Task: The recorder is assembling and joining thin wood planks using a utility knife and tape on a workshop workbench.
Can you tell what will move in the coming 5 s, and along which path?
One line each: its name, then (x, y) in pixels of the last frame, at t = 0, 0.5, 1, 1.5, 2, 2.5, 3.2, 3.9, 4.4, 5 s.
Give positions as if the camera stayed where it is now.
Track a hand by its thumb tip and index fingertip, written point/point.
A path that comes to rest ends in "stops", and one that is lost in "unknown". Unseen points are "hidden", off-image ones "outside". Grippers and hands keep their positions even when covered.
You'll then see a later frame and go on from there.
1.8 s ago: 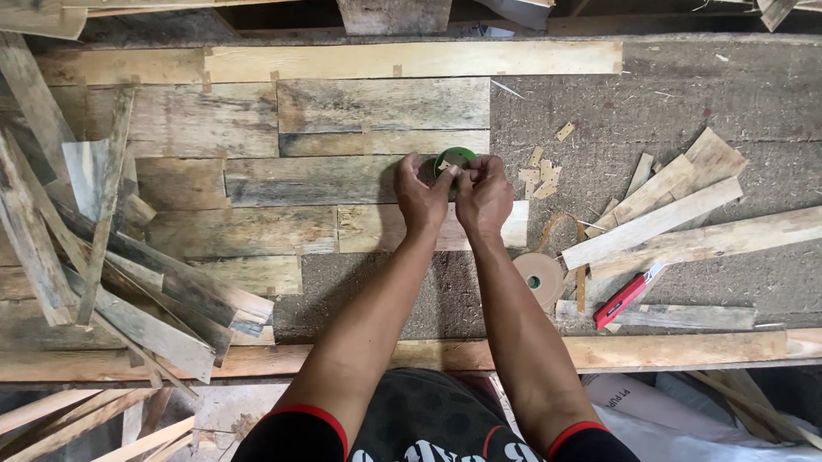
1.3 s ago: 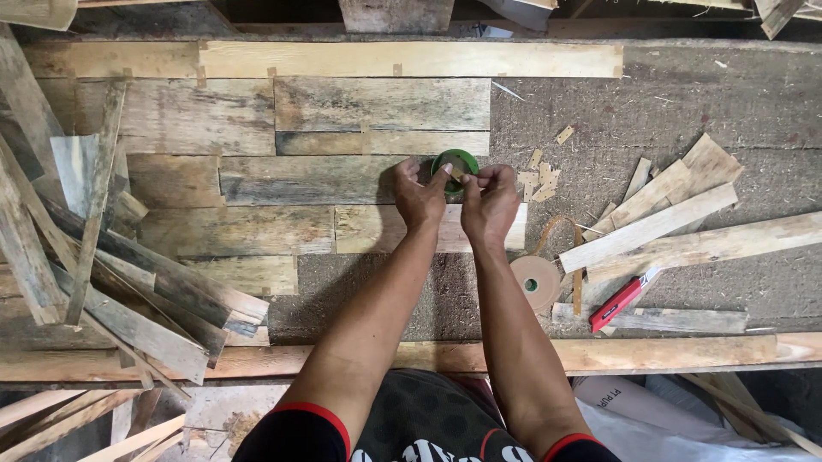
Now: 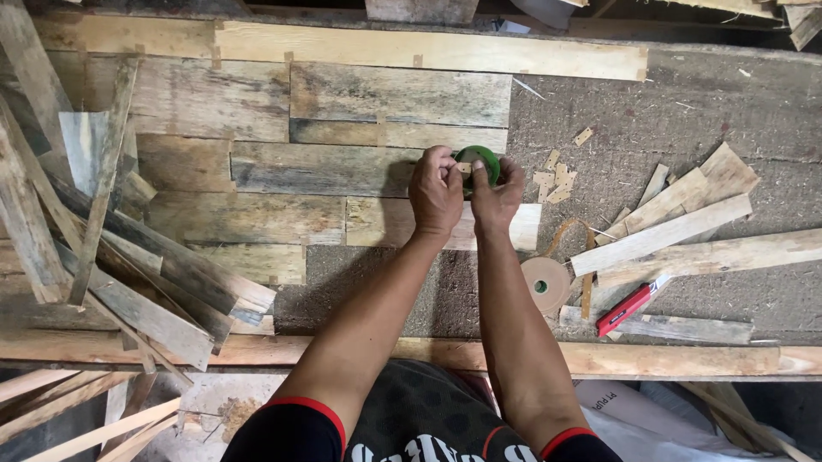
small piece of brown paper tape: (464, 167) (393, 213) (336, 205) (334, 191) (334, 188) (335, 187) (333, 181) (328, 185) (325, 206) (342, 191)
left hand: (458, 167)/(450, 152) (381, 214)/(380, 212) (309, 223)/(303, 204) (316, 209)/(317, 179) (330, 211)/(323, 193) (317, 208)/(337, 191) (314, 209)/(337, 187) (330, 210)/(318, 179) (327, 211)/(310, 174) (328, 214)/(328, 178)
right hand: (478, 164)/(499, 162) (399, 218)/(410, 202) (350, 194)/(358, 196) (341, 182)/(342, 177) (337, 179)/(339, 181) (338, 179)/(343, 181) (338, 159)/(343, 171) (330, 175)/(342, 171) (339, 202)/(342, 163) (521, 208)/(521, 196)

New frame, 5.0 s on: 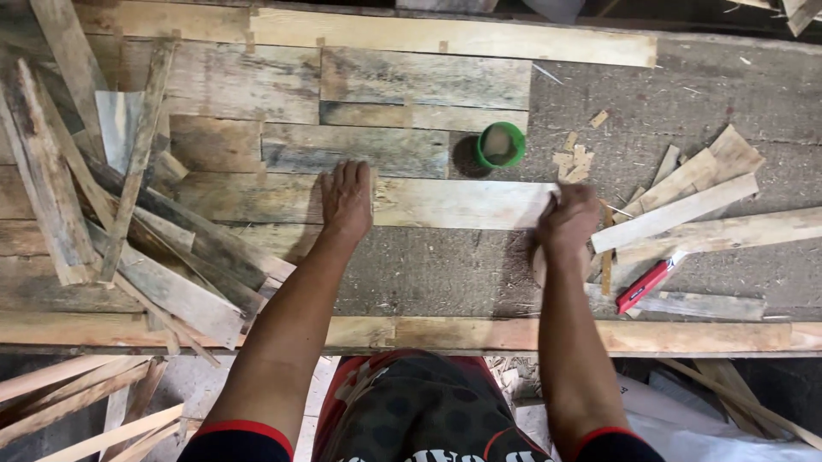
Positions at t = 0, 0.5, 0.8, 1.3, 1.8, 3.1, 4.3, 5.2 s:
small piece of brown paper tape: hidden (582, 160) (586, 168) (528, 188) (511, 169) (502, 145) (489, 146) (377, 173)
left hand: (361, 202)/(363, 165) (367, 200)/(367, 156) (371, 196)/(361, 152) (519, 186)/(516, 190) (505, 165)/(501, 171) (480, 141)/(454, 132) (485, 149)/(471, 125) (373, 180)/(357, 171)
right hand: (556, 196)/(557, 184) (582, 163)/(593, 166) (603, 164)/(602, 166) (532, 193)/(538, 190) (520, 171)/(526, 158) (518, 146)/(532, 144) (501, 139)/(510, 137) (386, 166)/(388, 169)

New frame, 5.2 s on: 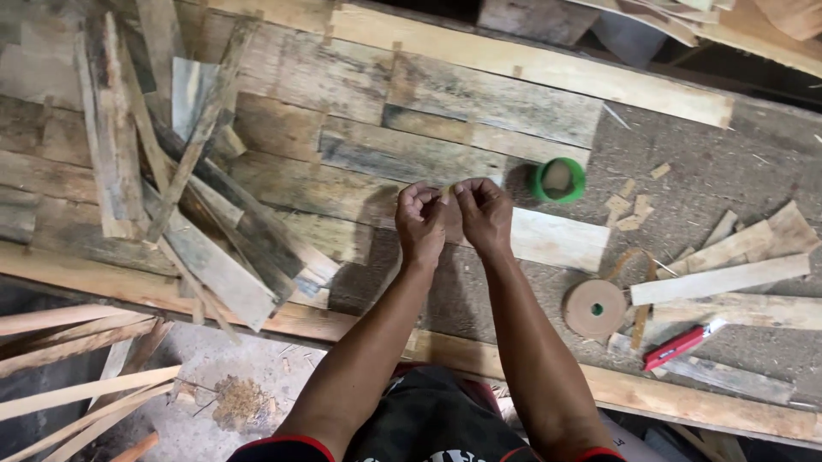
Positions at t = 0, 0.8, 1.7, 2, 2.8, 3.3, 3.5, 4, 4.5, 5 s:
small piece of brown paper tape: (447, 191) (388, 128) (383, 121) (383, 121) (382, 118) (381, 114) (379, 116) (377, 124) (389, 114) (389, 114)
left hand: (442, 197)/(426, 184) (383, 165)/(369, 128) (380, 159)/(379, 125) (380, 158)/(379, 124) (378, 156)/(378, 122) (378, 155)/(376, 119) (379, 156)/(369, 118) (379, 158)/(362, 112) (380, 158)/(375, 122) (382, 164)/(371, 132)
right hand: (459, 186)/(459, 190) (390, 118)/(392, 118) (388, 110)/(387, 116) (385, 114)/(387, 116) (378, 108)/(394, 106) (372, 104)/(391, 103) (371, 107)/(397, 106) (376, 124)/(399, 108) (401, 175)/(401, 170) (465, 281)/(462, 275)

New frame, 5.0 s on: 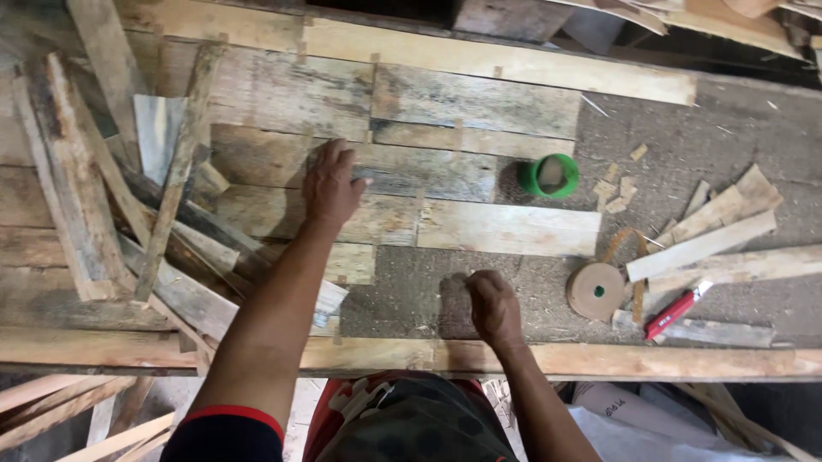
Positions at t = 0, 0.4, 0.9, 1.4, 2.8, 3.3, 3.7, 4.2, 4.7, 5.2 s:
small piece of brown paper tape: hidden hidden hidden (619, 207) (542, 176) (541, 178) (560, 178) (558, 176) (541, 176) (502, 181)
left hand: (367, 182)/(351, 153) (389, 206)/(371, 179) (465, 285)/(447, 261) (520, 264)/(507, 245) (537, 178)/(522, 154) (538, 168)/(497, 155) (540, 167)/(505, 156) (549, 177)/(538, 149) (537, 175)/(531, 154) (492, 185)/(472, 167)
right hand: (471, 286)/(468, 282) (597, 242)/(598, 233) (631, 214)/(612, 199) (621, 207)/(618, 203) (561, 176)/(570, 175) (557, 178)/(572, 173) (580, 179)/(595, 172) (578, 173)/(594, 161) (551, 170)/(567, 162) (510, 180)/(517, 171)

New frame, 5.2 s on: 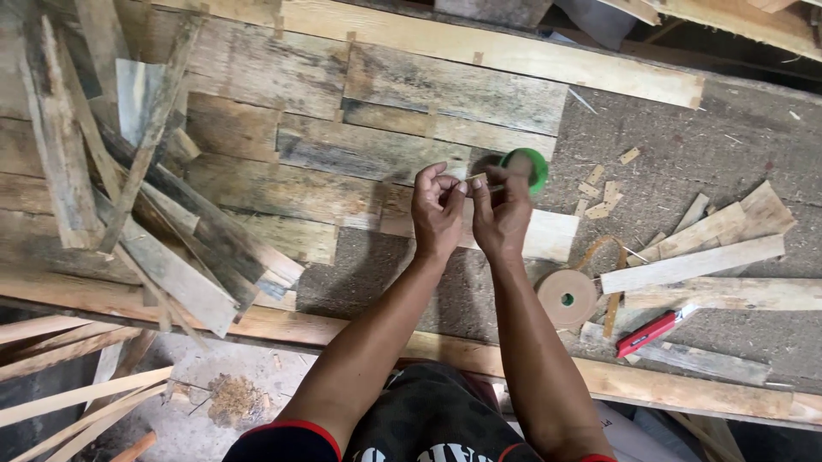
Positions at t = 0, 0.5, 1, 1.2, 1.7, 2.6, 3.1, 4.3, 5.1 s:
small piece of brown paper tape: (474, 180) (391, 180) (362, 166) (371, 164) (360, 167) (361, 166) (361, 164) (378, 156) (395, 117)
left hand: (465, 184)/(447, 163) (380, 180)/(363, 166) (353, 168)/(338, 155) (331, 157)/(326, 143) (333, 155)/(325, 122) (338, 157)/(327, 118) (342, 162)/(332, 120) (366, 169)/(377, 155) (358, 172)/(377, 152)
right hand: (479, 179)/(488, 171) (400, 176)/(400, 180) (376, 165)/(377, 167) (383, 163)/(379, 162) (369, 161)/(370, 147) (372, 157)/(371, 134) (370, 157)/(370, 130) (392, 153)/(382, 145) (405, 110)/(407, 117)

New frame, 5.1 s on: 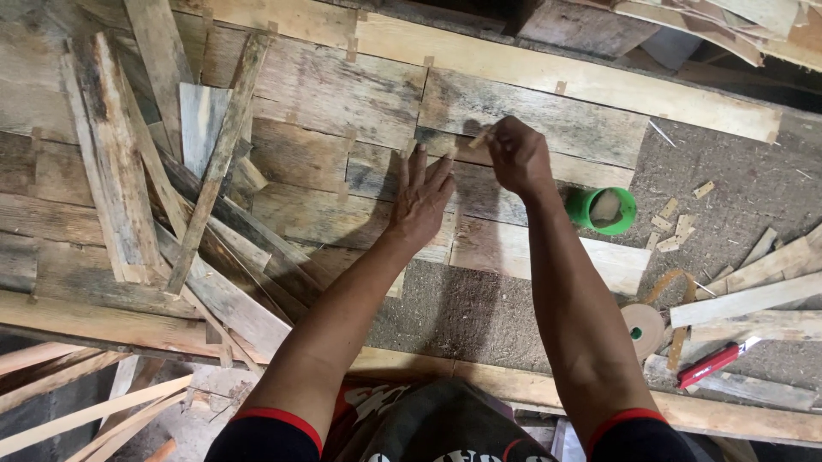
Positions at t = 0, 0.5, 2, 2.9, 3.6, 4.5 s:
small piece of brown paper tape: (479, 139) (419, 118) (419, 124) (418, 122) (418, 125) (415, 132)
left hand: (432, 194)/(452, 172) (427, 199)/(451, 167) (419, 164)/(409, 129) (417, 162)/(410, 118) (419, 164)/(410, 128) (423, 165)/(405, 136)
right hand: (492, 132)/(492, 139) (429, 110)/(424, 106) (428, 117)/(428, 114) (439, 103)/(437, 107) (425, 110)/(436, 108) (408, 132)/(427, 103)

